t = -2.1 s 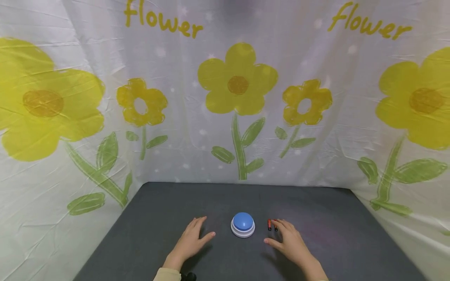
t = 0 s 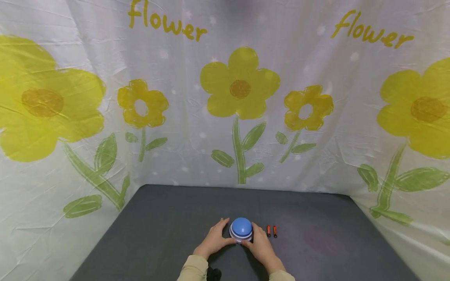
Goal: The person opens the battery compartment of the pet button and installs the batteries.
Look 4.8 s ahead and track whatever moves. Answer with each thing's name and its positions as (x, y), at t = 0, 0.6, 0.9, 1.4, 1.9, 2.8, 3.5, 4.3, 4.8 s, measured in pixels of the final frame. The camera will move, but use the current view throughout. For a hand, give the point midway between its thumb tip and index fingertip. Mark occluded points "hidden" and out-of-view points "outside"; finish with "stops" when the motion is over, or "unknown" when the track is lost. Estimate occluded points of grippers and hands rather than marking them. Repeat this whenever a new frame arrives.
blue and white pet button: (241, 229) (242, 230) (242, 229) (242, 224) (239, 220) (237, 231) (234, 232) (236, 236) (236, 235)
left hand: (229, 228) (232, 231) (232, 230) (233, 223) (228, 217) (229, 229) (228, 233) stops
right hand: (242, 232) (243, 231) (242, 231) (245, 226) (245, 223) (243, 221) (236, 233) stops

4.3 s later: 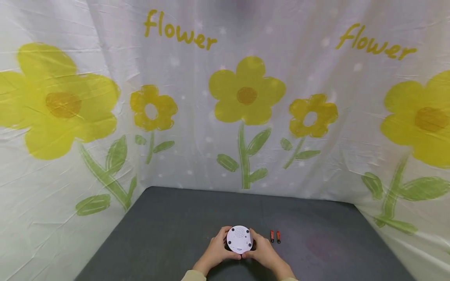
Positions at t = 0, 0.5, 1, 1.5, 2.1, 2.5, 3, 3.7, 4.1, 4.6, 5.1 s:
white battery cover: (239, 244) (240, 244) (239, 245) (238, 245) (237, 243) (237, 243) (238, 244) (239, 245) (239, 245) (240, 245) (251, 244)
right hand: (241, 241) (239, 239) (238, 245) (238, 246) (239, 247) (237, 245) (237, 244) (239, 248) (239, 248) (239, 249) (250, 246)

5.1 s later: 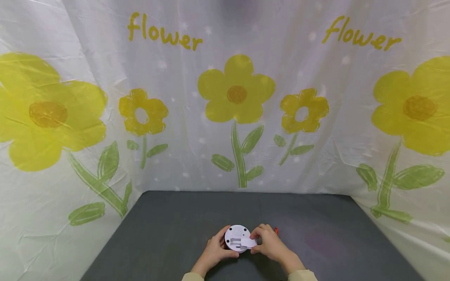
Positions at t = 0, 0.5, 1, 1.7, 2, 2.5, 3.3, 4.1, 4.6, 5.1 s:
white battery cover: (248, 243) (271, 242) (288, 243) (304, 243) (307, 244) (310, 243) stops
right hand: (247, 245) (268, 244) (286, 245) (303, 244) (307, 245) (309, 245) (311, 235) (275, 225) (268, 234) (271, 236)

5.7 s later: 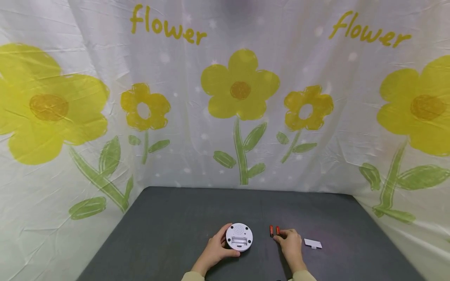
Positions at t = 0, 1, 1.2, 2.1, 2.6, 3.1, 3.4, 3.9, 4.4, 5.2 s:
orange and black battery: (278, 231) (277, 227) (270, 227) (245, 235) (242, 240) (239, 240) stops
right hand: (273, 234) (274, 228) (268, 228) (245, 235) (240, 239) (238, 239) (238, 239) (242, 233) stops

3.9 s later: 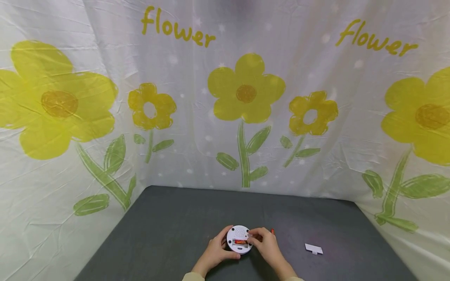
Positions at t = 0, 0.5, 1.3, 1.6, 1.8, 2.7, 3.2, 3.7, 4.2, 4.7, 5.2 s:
right hand: (244, 235) (246, 235) (244, 238) (244, 239) (244, 239) (244, 240) (245, 240) (245, 238) (259, 228) (270, 232) (269, 236)

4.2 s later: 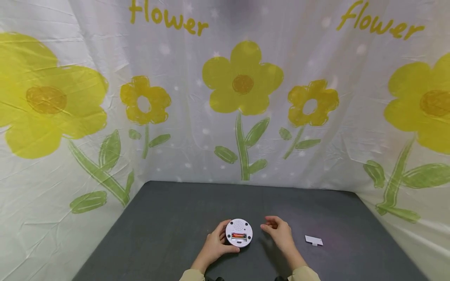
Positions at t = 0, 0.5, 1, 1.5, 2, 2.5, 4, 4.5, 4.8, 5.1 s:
orange and black battery: (272, 226) (272, 226) (272, 226) (272, 227) (272, 227) (272, 227) (252, 227) (248, 225) (247, 226) (248, 230)
right hand: (258, 221) (269, 226) (268, 229) (267, 231) (270, 229) (271, 228) (251, 226) (247, 224) (245, 224) (244, 221)

